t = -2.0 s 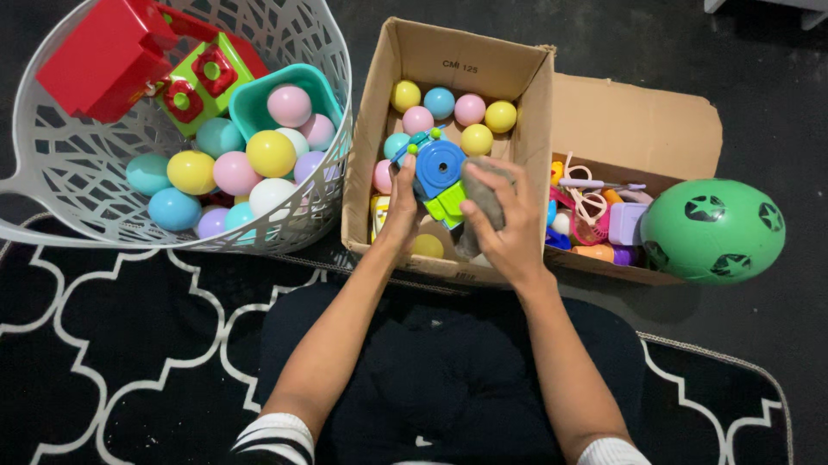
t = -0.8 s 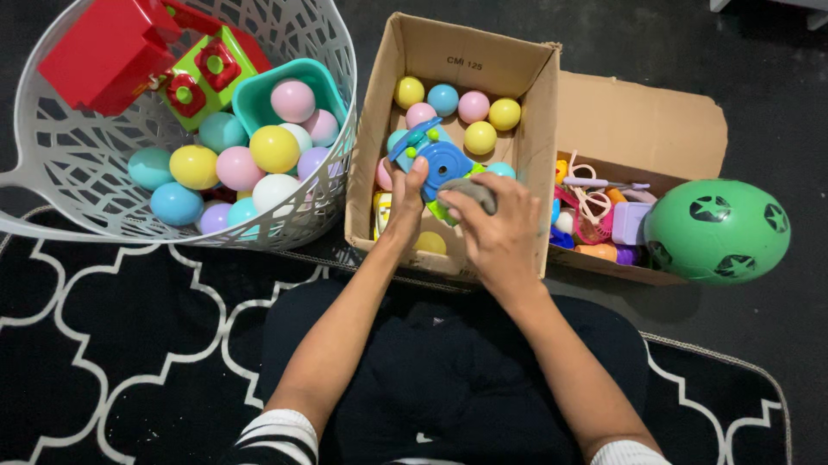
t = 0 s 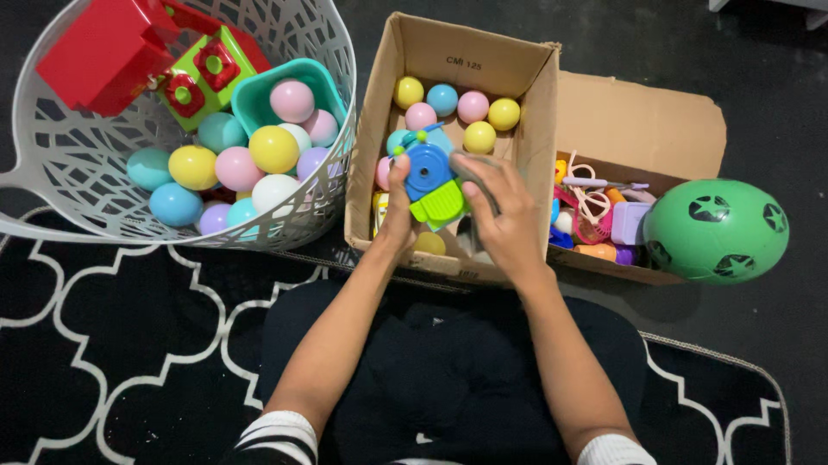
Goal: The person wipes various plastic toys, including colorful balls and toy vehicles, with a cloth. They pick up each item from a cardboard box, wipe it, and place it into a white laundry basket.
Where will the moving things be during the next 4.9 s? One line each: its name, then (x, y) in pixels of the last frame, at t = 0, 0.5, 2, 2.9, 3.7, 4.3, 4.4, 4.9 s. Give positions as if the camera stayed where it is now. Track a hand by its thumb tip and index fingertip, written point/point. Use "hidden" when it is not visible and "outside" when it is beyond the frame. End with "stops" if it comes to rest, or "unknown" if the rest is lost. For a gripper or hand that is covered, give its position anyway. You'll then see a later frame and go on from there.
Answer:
blue toy train with green crank: (430, 174) (433, 164) (448, 162) (449, 176) (458, 181) (467, 184) (461, 190) (457, 180)
grey cloth: (476, 200) (474, 206) (490, 194) (481, 153) (503, 167) (509, 165) (486, 159) (491, 161)
left hand: (400, 158)/(440, 157) (420, 169)/(438, 157) (469, 208)/(419, 121) (473, 213)/(435, 139) (477, 222)/(450, 143) (483, 227)/(459, 152) (484, 228)/(460, 153) (481, 223)/(446, 139)
right hand: (466, 187)/(459, 161) (462, 218)/(458, 191) (483, 190)/(473, 176) (477, 166)/(474, 149) (498, 173)/(485, 155) (505, 162)/(499, 149) (482, 178)/(477, 166) (493, 180)/(482, 165)

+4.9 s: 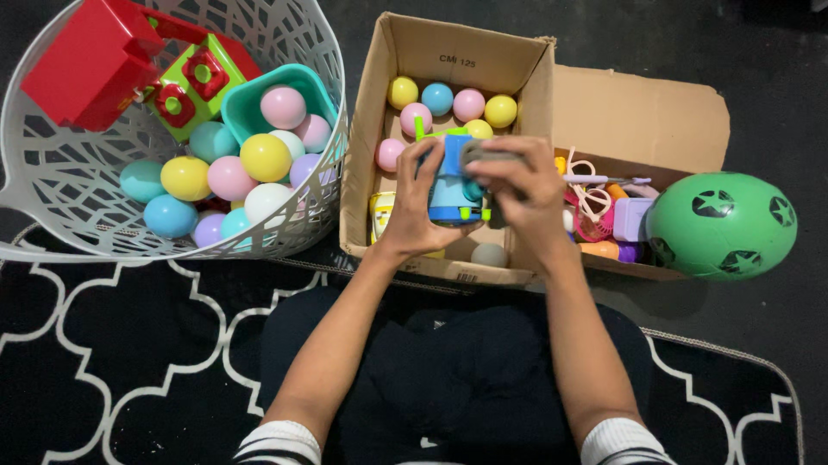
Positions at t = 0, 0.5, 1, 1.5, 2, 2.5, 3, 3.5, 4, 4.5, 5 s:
blue toy train with green crank: (453, 181) (443, 165) (440, 162) (428, 156) (437, 156) (437, 160) (449, 151) (447, 156) (443, 153) (442, 150) (436, 157)
grey cloth: (486, 161) (491, 170) (478, 174) (466, 209) (456, 203) (480, 192) (463, 196) (468, 190) (459, 195) (470, 197) (494, 168)
left hand: (479, 223)/(440, 140) (469, 207)/(414, 127) (466, 202)/(412, 124) (443, 170)/(416, 127) (423, 165)/(416, 132) (399, 151)/(421, 139) (401, 147)/(434, 139) (411, 154)/(437, 145) (401, 150)/(425, 139) (405, 152)/(427, 139) (432, 164)/(400, 146)
right hand: (489, 180)/(478, 166) (491, 190)/(474, 177) (472, 194)/(461, 185) (460, 191)/(458, 177) (460, 205)/(454, 195) (484, 185)/(481, 172) (457, 208)/(452, 194) (465, 204)/(454, 184) (456, 210)/(452, 195) (464, 195)/(467, 178) (481, 178)/(480, 161)

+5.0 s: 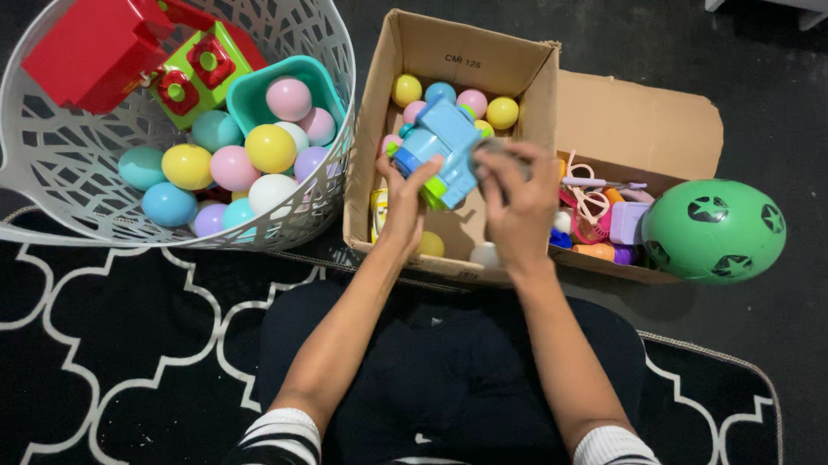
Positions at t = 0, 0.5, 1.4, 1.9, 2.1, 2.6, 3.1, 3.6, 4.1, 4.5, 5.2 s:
blue toy train with green crank: (437, 152) (447, 156) (457, 162) (472, 151) (448, 150) (455, 165) (452, 167) (454, 177) (429, 156) (437, 156) (428, 150)
grey cloth: (497, 165) (504, 172) (503, 216) (518, 196) (494, 200) (519, 180) (498, 206) (491, 199) (489, 205) (481, 205) (479, 206)
left hand: (433, 159)/(401, 140) (451, 169)/(408, 145) (434, 179)/(430, 136) (442, 168)/(443, 140) (440, 157)/(429, 136) (458, 184)/(417, 123) (452, 180)/(419, 125) (450, 176)/(445, 140) (419, 150)/(416, 130) (436, 155)/(407, 141) (413, 145)/(415, 132)
right hand: (484, 175)/(483, 158) (499, 176)/(495, 162) (518, 201)/(516, 151) (473, 199)/(534, 155) (473, 197)/(502, 171) (521, 161)/(525, 148) (492, 204)/(482, 192) (481, 184)/(475, 164) (475, 201)/(467, 187) (459, 190)/(474, 168) (463, 196)/(461, 181)

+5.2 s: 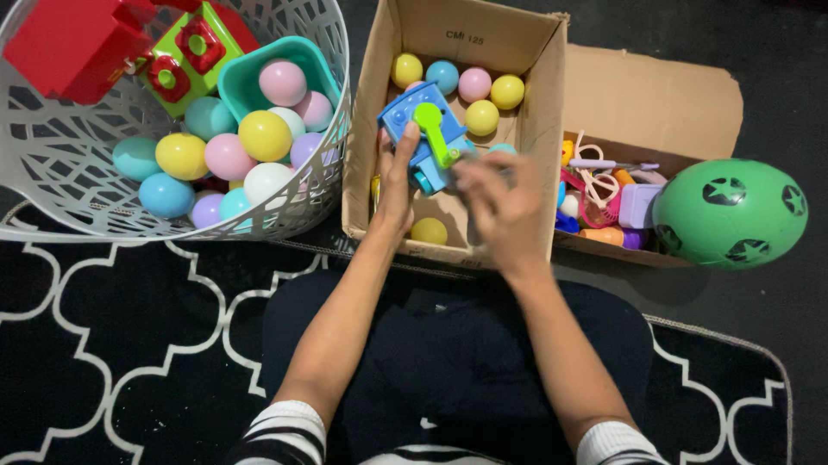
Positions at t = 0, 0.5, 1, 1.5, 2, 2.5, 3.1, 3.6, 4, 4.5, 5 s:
blue toy train with green crank: (426, 134) (437, 145) (423, 156) (461, 176) (467, 184) (467, 184) (213, 109) (151, 98) (208, 132) (216, 138) (182, 165)
grey cloth: (479, 194) (478, 204) (483, 217) (530, 182) (505, 197) (505, 206) (499, 194) (482, 190) (476, 194) (471, 196) (483, 195)
left hand: (409, 130)/(412, 115) (422, 146)/(424, 120) (388, 154)/(418, 124) (477, 221)/(440, 114) (471, 217)/(459, 130) (477, 217)/(457, 132) (341, 144)/(138, 52) (238, 96)/(70, 32) (258, 149)/(156, 79) (278, 154)/(171, 50) (271, 137)/(173, 51)
right hand: (463, 184)/(460, 168) (475, 183)/(475, 170) (476, 193)/(477, 180) (510, 178)/(520, 157) (491, 178)/(491, 168) (505, 187)/(502, 179) (514, 149)/(515, 146) (487, 149)/(488, 144) (481, 154)/(481, 149) (474, 162)/(473, 156) (488, 156)/(489, 150)

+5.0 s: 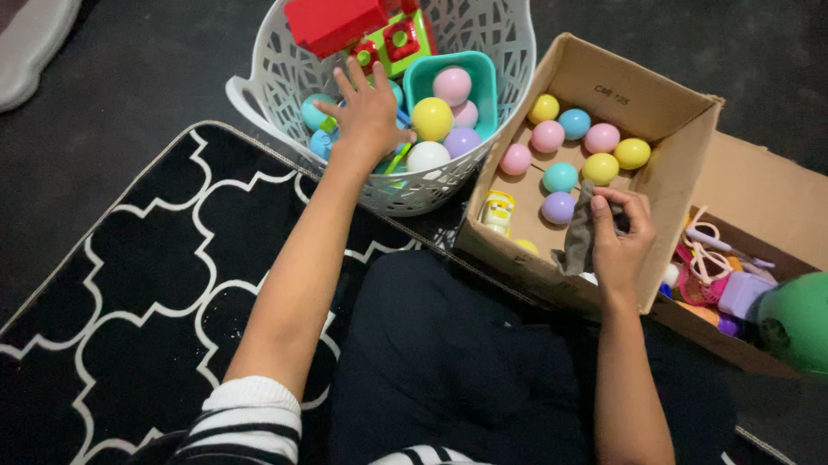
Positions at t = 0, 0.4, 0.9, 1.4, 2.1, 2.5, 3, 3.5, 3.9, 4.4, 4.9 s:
grey cloth: (581, 232) (594, 242) (599, 250) (611, 251) (612, 238) (607, 212) (606, 203) (600, 211) (584, 216) (582, 212) (592, 222)
yellow and white toy car: (497, 213) (497, 213) (493, 240) (476, 232) (561, 169) (565, 175) (575, 172) (574, 166) (558, 155) (576, 164) (579, 166)
left hand: (412, 139)/(373, 59) (528, 148)/(532, 113) (507, 236)/(494, 210) (488, 238)/(477, 222) (553, 152)/(523, 137) (568, 177)/(551, 148) (583, 182)/(554, 139) (589, 184)/(553, 133) (570, 169)/(528, 131) (569, 162)/(548, 143) (590, 176)/(552, 132)
right hand: (597, 200)/(598, 195) (604, 206)/(607, 199) (607, 214)/(611, 206) (620, 217)/(625, 210) (636, 204)/(641, 196) (605, 182)/(623, 167) (615, 181)/(624, 170) (606, 198)/(616, 184) (573, 207)/(580, 192) (594, 196)/(599, 186) (616, 191)/(622, 184)

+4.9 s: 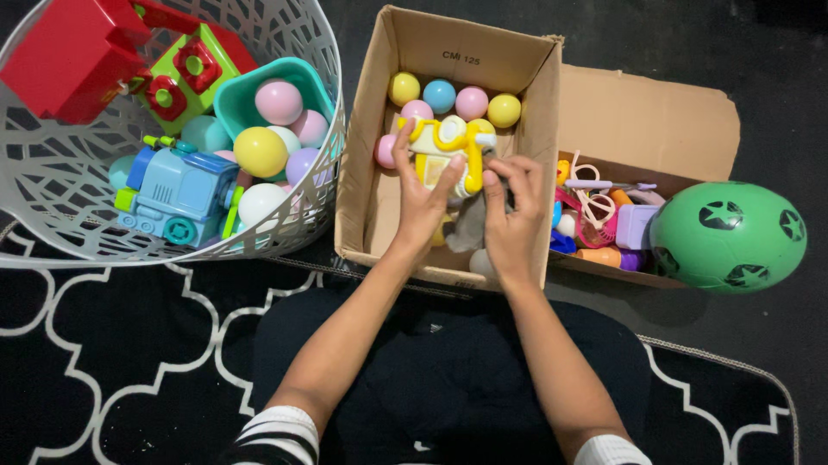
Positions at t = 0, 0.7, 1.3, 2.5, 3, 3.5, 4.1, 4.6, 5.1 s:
grey cloth: (472, 213) (468, 205) (488, 209) (471, 227) (504, 193) (450, 241) (506, 187) (482, 210) (506, 210)
yellow and white toy car: (444, 155) (437, 149) (460, 157) (446, 149) (448, 151) (410, 141) (461, 162) (445, 158) (476, 157)
left hand: (460, 162)/(411, 121) (461, 161)/(401, 118) (465, 165)/(433, 115) (452, 157)/(411, 108) (448, 162)/(415, 112) (417, 144)/(369, 111) (472, 178)/(439, 123) (455, 171)/(400, 119) (438, 156)/(444, 127)
right hand: (486, 175)/(490, 165) (471, 184)/(477, 164) (498, 177)/(504, 172) (453, 222)/(456, 198) (486, 181)/(490, 168) (450, 208)/(441, 200) (501, 169)/(506, 162) (480, 190)/(480, 180) (503, 173)/(520, 153)

